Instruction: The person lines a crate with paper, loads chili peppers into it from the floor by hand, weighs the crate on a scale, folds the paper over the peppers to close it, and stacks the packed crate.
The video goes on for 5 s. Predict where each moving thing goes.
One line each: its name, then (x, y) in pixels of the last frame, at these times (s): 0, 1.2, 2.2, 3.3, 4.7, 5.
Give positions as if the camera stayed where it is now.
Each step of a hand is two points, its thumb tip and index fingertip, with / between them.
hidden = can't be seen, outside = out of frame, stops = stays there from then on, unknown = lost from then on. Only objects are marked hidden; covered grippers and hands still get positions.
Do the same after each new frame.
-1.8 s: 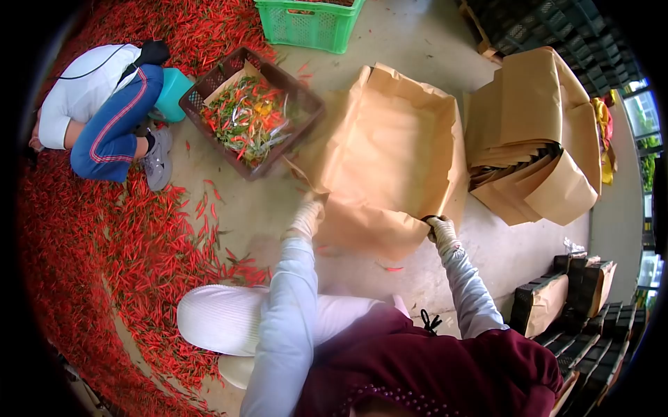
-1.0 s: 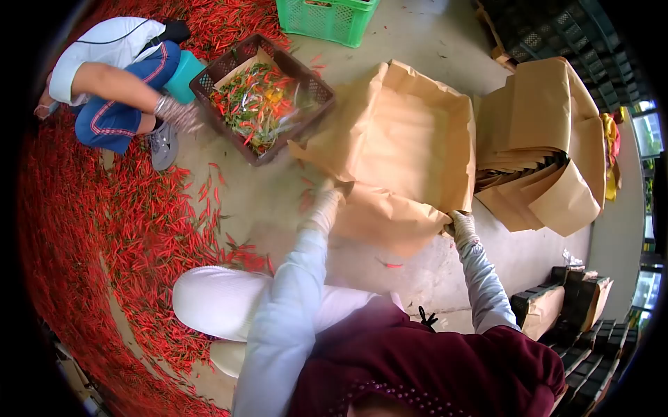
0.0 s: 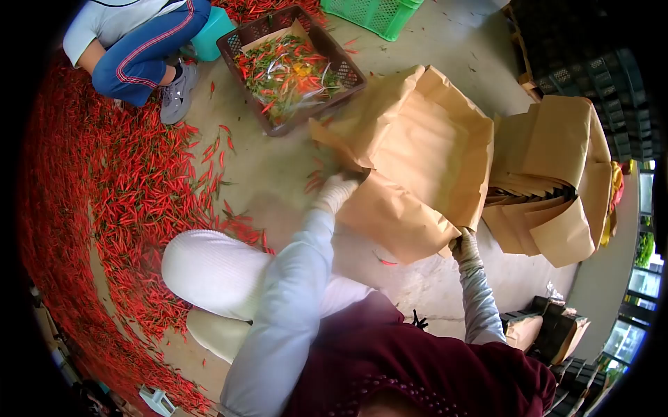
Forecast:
paper-lined crate: (415, 160) (411, 161) (467, 164) (84, 163) (188, 367) (164, 358)
left hand: (362, 176)/(362, 175) (348, 176)/(342, 173) (339, 178)/(335, 177) (48, 284)/(48, 286) (177, 388)/(167, 389) (173, 377)/(161, 382)
right hand: (457, 223)/(456, 221) (441, 225)/(438, 226) (526, 218)/(527, 206) unknown

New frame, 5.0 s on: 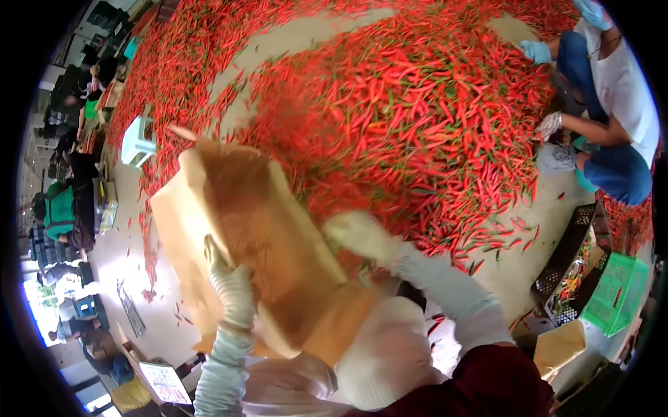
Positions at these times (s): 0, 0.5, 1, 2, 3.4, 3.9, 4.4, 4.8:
paper-lined crate: (261, 248) (255, 247) (257, 257) (253, 260) (248, 260) (239, 261) (230, 269) (234, 265)
heap of red chili peppers: hidden (383, 126) (279, 228) (408, 190) (347, 198) (282, 222) (257, 267) (317, 224)
left hand: (240, 278)/(208, 244) (245, 280)/(209, 243) (242, 280)/(210, 243) (243, 277)/(208, 241) (236, 283)/(209, 247) (230, 286)/(202, 249) (209, 294)/(186, 262) (214, 291)/(189, 258)
right hand: (349, 209)/(349, 201) (409, 79)/(407, 75) (303, 202)/(304, 180) (475, 160)/(465, 163) (400, 202)/(384, 202) (278, 242)/(283, 233) (301, 237)/(302, 223) (327, 186)/(324, 190)

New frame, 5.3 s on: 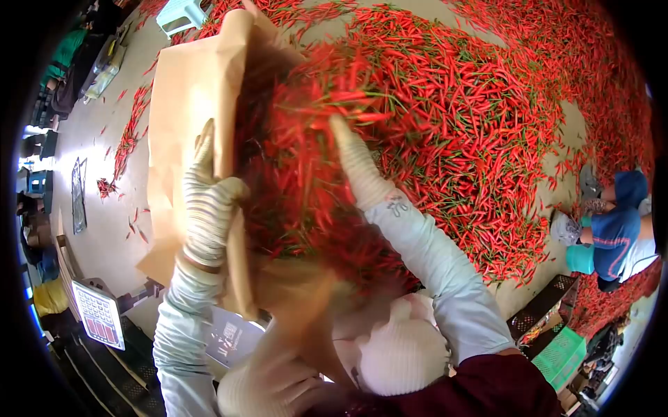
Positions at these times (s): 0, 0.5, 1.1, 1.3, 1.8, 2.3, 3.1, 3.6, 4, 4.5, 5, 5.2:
paper-lined crate: (253, 175) (258, 197) (241, 208) (256, 188) stops
heap of red chili peppers: (308, 146) (217, 166) (243, 187) hidden hidden hidden hidden hidden hidden hidden hidden hidden
handful of red chili peppers: hidden hidden hidden hidden hidden hidden (396, 210) (414, 210) (412, 177) (238, 158) (237, 153) hidden
left hand: (227, 186)/(213, 131) (210, 227)/(209, 210) (196, 194)/(179, 173) (236, 202)/(234, 184) (284, 269)/(273, 251) (379, 224)/(390, 198) (390, 160)/(355, 145) (405, 174)/(372, 162) (398, 160)/(359, 140) (224, 190)/(193, 169) (197, 142)/(192, 128) (188, 138)/(185, 129)
right hand: (326, 116)/(323, 125) (218, 201)/(219, 175) (217, 186)/(217, 157) (252, 236)/(238, 212) (308, 233)/(284, 222) (488, 241)/(489, 244) (442, 205)/(424, 197) (456, 208)/(433, 209) (450, 212)/(462, 178) (258, 160)/(268, 129) (249, 125)/(230, 107) (241, 149)/(221, 128)

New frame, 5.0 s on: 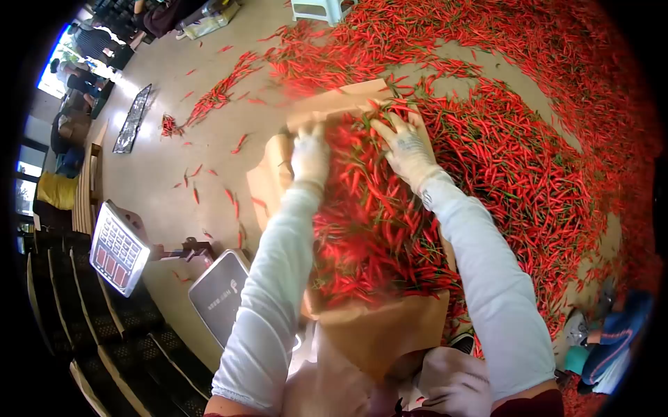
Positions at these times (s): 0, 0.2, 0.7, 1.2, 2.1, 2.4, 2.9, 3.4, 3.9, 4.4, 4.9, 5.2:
handful of red chili peppers: hidden hidden hidden hidden hidden hidden hidden hidden (511, 250) (498, 252) (520, 244) (449, 229)
left hand: (317, 135)/(316, 119) (308, 127)/(308, 116) (310, 145)/(308, 133) (361, 216)/(361, 188) (352, 269)/(344, 251) (352, 268)/(344, 250) (367, 243)/(361, 223) (383, 234)/(380, 229) (496, 204)/(475, 192) (501, 218)/(476, 200) (506, 230)/(482, 199) (422, 218)/(394, 191)
right hand: (383, 147)/(372, 122) (366, 166)/(356, 137) (367, 172)/(355, 148) (385, 256)/(378, 225) (409, 106)/(411, 108) (389, 105)/(394, 100) (388, 223)/(389, 230) (409, 282)/(414, 248) (551, 261)/(545, 262) (533, 248)/(517, 245) (539, 260)/(535, 236) (497, 219)/(466, 207)

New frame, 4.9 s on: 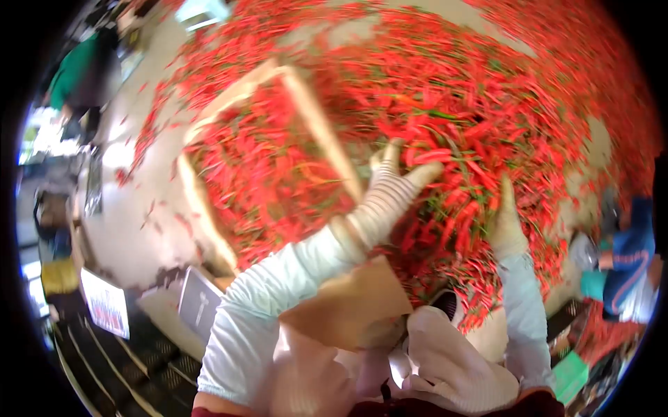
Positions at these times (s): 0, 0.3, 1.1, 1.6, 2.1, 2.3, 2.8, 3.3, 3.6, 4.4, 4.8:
handful of red chili peppers: (454, 182) (317, 197) (260, 189) (254, 185) hidden hidden hidden hidden hidden hidden hidden
green chili leaves and scraps: hidden hidden hidden hidden (250, 135) (235, 144) (195, 173) (218, 169) (211, 204) hidden hidden
left hand: (426, 169)/(392, 140) (262, 199)/(260, 174) (240, 206)/(208, 181) (228, 217)/(212, 192) (212, 197)/(203, 186) (255, 183)/(242, 183) (192, 178)/(199, 174) (196, 184)/(215, 165) (201, 196)/(206, 188) (209, 163)/(200, 150) (233, 192)/(220, 169)
right hand: (491, 196)/(480, 165) (371, 167)/(344, 162) (271, 228)/(275, 190) (233, 125)/(232, 120) (256, 128)/(251, 126) (256, 139)/(256, 140) (259, 135)/(256, 134) (223, 160)/(239, 149) (219, 207)/(226, 181) (247, 136)/(230, 105) (296, 196)/(258, 185)

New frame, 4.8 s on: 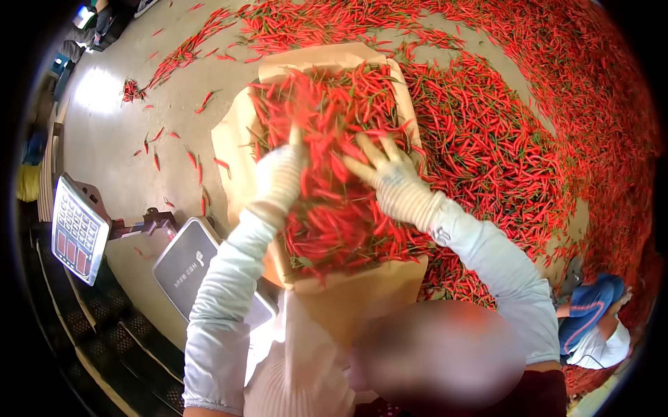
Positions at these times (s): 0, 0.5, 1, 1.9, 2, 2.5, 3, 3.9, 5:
paper-lined crate: (336, 172) (336, 172) (336, 172) (336, 172) (336, 172) (336, 172) (338, 171) (227, 240) (161, 340)
green chili leaves and scraps: hidden (351, 194) (573, 356) hidden hidden hidden hidden hidden hidden
left hand: (299, 151)/(295, 121) (355, 174)/(370, 166) (593, 361)/(580, 346) (570, 415)/(572, 392) unknown
right hand: (378, 180)/(346, 154) (476, 224)/(467, 203) (552, 367)/(559, 351) (518, 390)/(513, 389) (513, 391)/(508, 390) (511, 280)/(506, 268) (428, 153)/(421, 154) (312, 330)/(304, 322) (306, 356)/(289, 358)

